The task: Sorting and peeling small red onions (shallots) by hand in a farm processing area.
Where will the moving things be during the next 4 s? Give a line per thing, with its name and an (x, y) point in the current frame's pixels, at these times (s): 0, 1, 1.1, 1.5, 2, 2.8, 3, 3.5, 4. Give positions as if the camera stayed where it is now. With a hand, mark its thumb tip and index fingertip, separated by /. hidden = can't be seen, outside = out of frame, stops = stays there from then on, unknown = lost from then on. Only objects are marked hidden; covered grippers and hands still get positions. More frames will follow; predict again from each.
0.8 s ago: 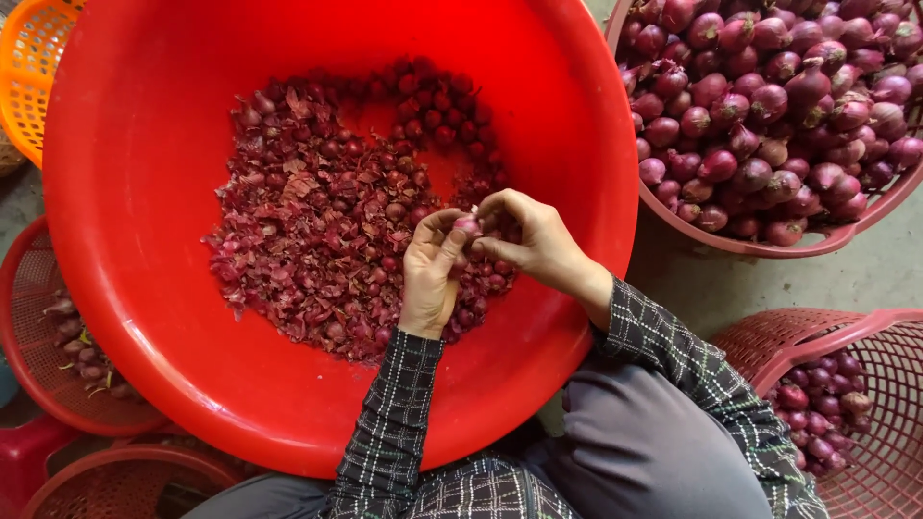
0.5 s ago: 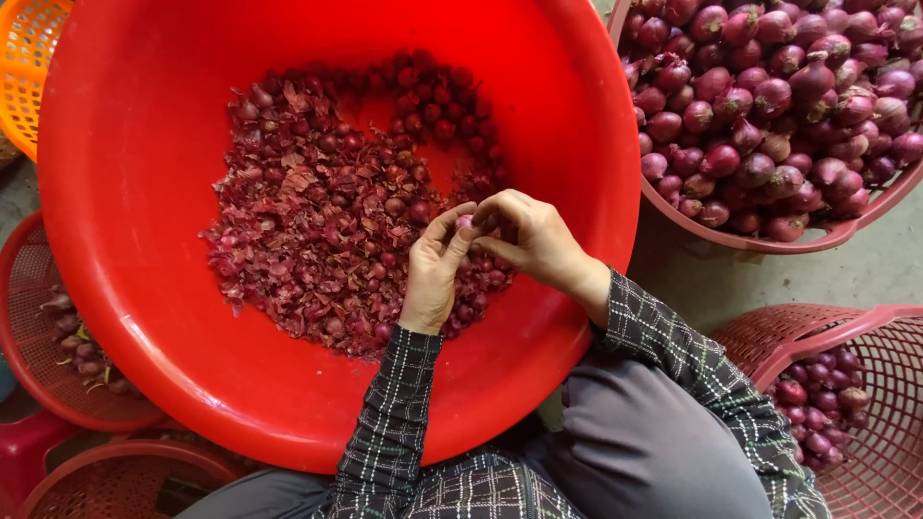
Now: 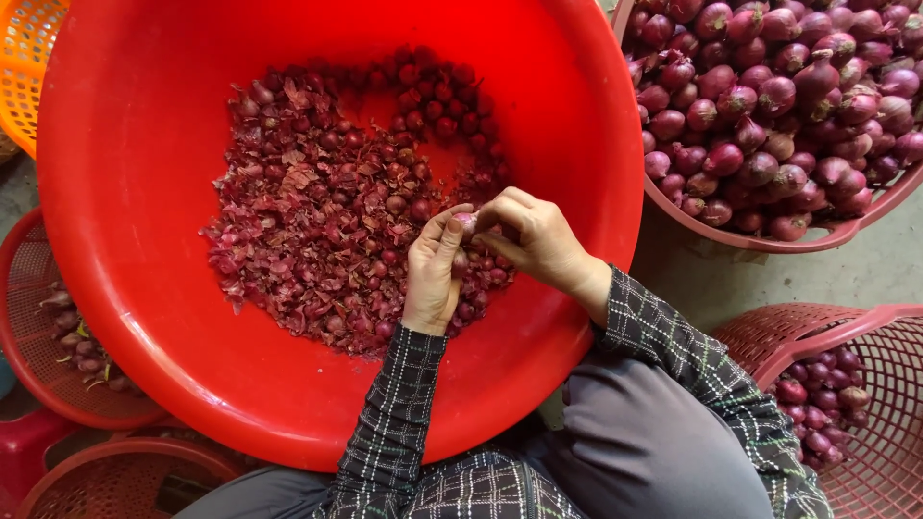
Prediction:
small pink-purple shallot: (464, 223) (461, 229) (467, 231) (459, 236) (478, 234) (467, 220) (489, 235) hidden hidden
handful of peeled shallots: hidden hidden hidden hidden hidden (524, 234) (502, 255) (548, 230) (519, 263)
handful of dark red shallots: hidden hidden hidden hidden hidden hidden hidden (446, 127) (476, 274)
left hand: (453, 222)/(463, 211) (442, 212)/(472, 195) (453, 223)/(474, 201) (443, 217)/(480, 219) (493, 240)/(498, 243) (476, 237)/(459, 181) (427, 166)/(419, 128) (458, 160)/(453, 141) (468, 228)/(494, 227)
right hand: (479, 235)/(480, 223) (475, 233)/(476, 212) (476, 232)/(475, 215) (476, 242)/(475, 237) (476, 260)/(467, 213) (517, 180)/(497, 202) (496, 222)/(477, 216) (547, 198)/(528, 186) (494, 240)/(475, 209)

